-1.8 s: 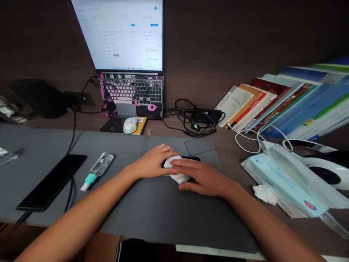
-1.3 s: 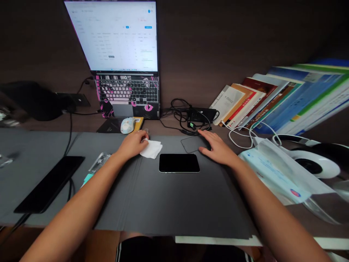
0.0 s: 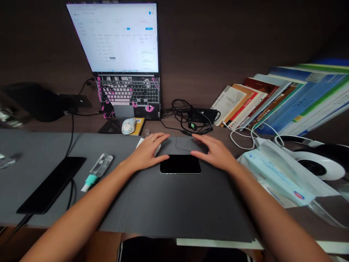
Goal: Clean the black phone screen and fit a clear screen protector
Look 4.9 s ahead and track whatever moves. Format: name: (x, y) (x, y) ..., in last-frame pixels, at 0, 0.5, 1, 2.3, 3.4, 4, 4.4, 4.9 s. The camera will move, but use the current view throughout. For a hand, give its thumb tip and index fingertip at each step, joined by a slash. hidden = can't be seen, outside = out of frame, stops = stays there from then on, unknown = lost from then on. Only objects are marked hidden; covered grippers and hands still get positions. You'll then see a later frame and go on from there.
clear screen protector: (191, 144) (182, 164) (185, 160) (179, 163) stops
left hand: (169, 156)/(171, 135) (175, 170)/(183, 152) (176, 173)/(172, 147) (167, 175)/(165, 156) stops
right hand: (191, 152)/(190, 135) (194, 158)/(179, 161) (207, 141)/(186, 149) (188, 178)/(184, 156) (191, 160)/(185, 155) (190, 164)/(185, 156) (189, 165)/(184, 156) (187, 164)/(183, 161)

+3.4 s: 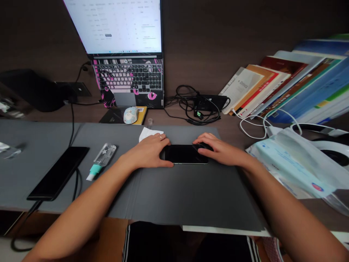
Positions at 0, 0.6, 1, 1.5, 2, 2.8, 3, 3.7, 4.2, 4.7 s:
right hand: (198, 151)/(191, 146) (197, 155)/(191, 146) (196, 156)/(191, 147) (194, 154)/(190, 151) (188, 173)/(181, 156) (191, 171)/(187, 156) (192, 170)/(189, 157) (202, 158)/(201, 157) (201, 150)/(201, 157) (202, 148)/(203, 155)

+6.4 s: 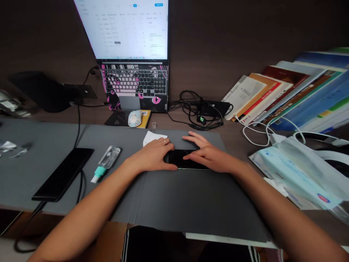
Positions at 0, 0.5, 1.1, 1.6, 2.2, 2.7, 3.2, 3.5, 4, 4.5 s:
white tissue: (152, 138) (159, 141) (168, 146) (176, 153) (190, 156) (193, 154) (192, 156) (193, 156) (199, 156) (196, 155)
clear screen protector: (187, 159) (180, 157) stops
left hand: (176, 167)/(173, 151) (171, 144)/(170, 143) (168, 145)/(167, 147) (176, 154)/(173, 156) (185, 161)/(193, 159) (176, 167)/(178, 150) stops
right hand: (189, 158)/(182, 160) (202, 143)/(200, 150) (200, 144)/(199, 151) (199, 145)/(199, 151) (199, 152)/(193, 154) (195, 161)/(193, 161) (194, 161)/(191, 162) (196, 161)/(193, 162) (203, 161)/(200, 161) (198, 161)/(197, 162)

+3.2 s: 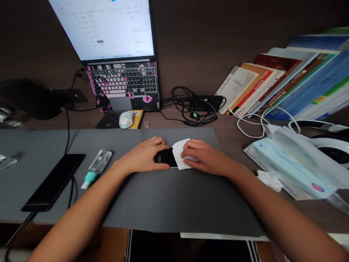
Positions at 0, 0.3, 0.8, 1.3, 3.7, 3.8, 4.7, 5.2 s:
white tissue: (183, 154) (184, 154) (191, 153) (188, 152) hidden (172, 151) (166, 156) (168, 149)
left hand: (169, 165)/(172, 149) (169, 166)/(172, 149) (168, 166)/(171, 149) (169, 165)/(171, 148) (31, 194)/(40, 176) (56, 187)/(62, 168) (164, 168)/(168, 147) (168, 172)/(172, 143)
right hand: (186, 159)/(183, 159) (188, 159)/(185, 159) (195, 158)/(193, 158) (191, 158)/(189, 159) unknown

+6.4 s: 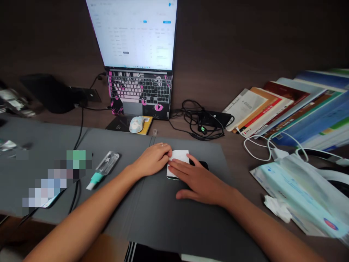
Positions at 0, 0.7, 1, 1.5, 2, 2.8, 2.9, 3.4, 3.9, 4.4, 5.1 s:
white tissue: (178, 163) (178, 165) (181, 162) (183, 161) (184, 164) (177, 171) (176, 171) (181, 174) (182, 175) (192, 169) (195, 170)
left hand: (165, 155)/(169, 159) (168, 153)/(170, 157) (168, 153)/(170, 156) (165, 153)/(170, 156) (166, 157)/(168, 161) (165, 155)/(168, 160) (165, 155)/(169, 160) (165, 155)/(169, 160) (166, 156)/(169, 160) (164, 157)/(169, 161) (176, 179)/(177, 159)
right hand: (174, 201)/(167, 170) (177, 206)/(167, 171) (176, 199)/(169, 169) (177, 189)/(173, 170) (177, 186)/(175, 169) (183, 209)/(170, 176) (183, 206)/(169, 179) (182, 211)/(173, 185) (179, 208)/(179, 190) (182, 180)/(187, 179) (187, 170)/(188, 174)

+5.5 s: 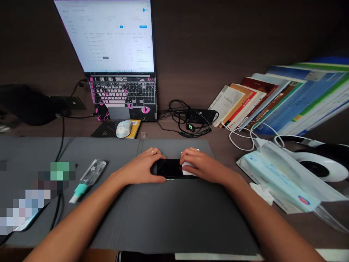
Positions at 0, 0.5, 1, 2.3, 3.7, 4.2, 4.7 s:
white tissue: (189, 164) (192, 163) (194, 164) (193, 165) (175, 168) (166, 171) (164, 168)
left hand: (164, 179)/(167, 161) (163, 179)/(167, 162) (164, 179)/(167, 162) (164, 179)/(168, 160) (157, 180)/(166, 159) stops
right hand: (182, 167)/(181, 168) (184, 162)/(188, 160) (191, 167)/(193, 168) (194, 173)/(191, 171) (175, 188)/(168, 171) (167, 191)/(160, 175) (163, 183)/(161, 166)

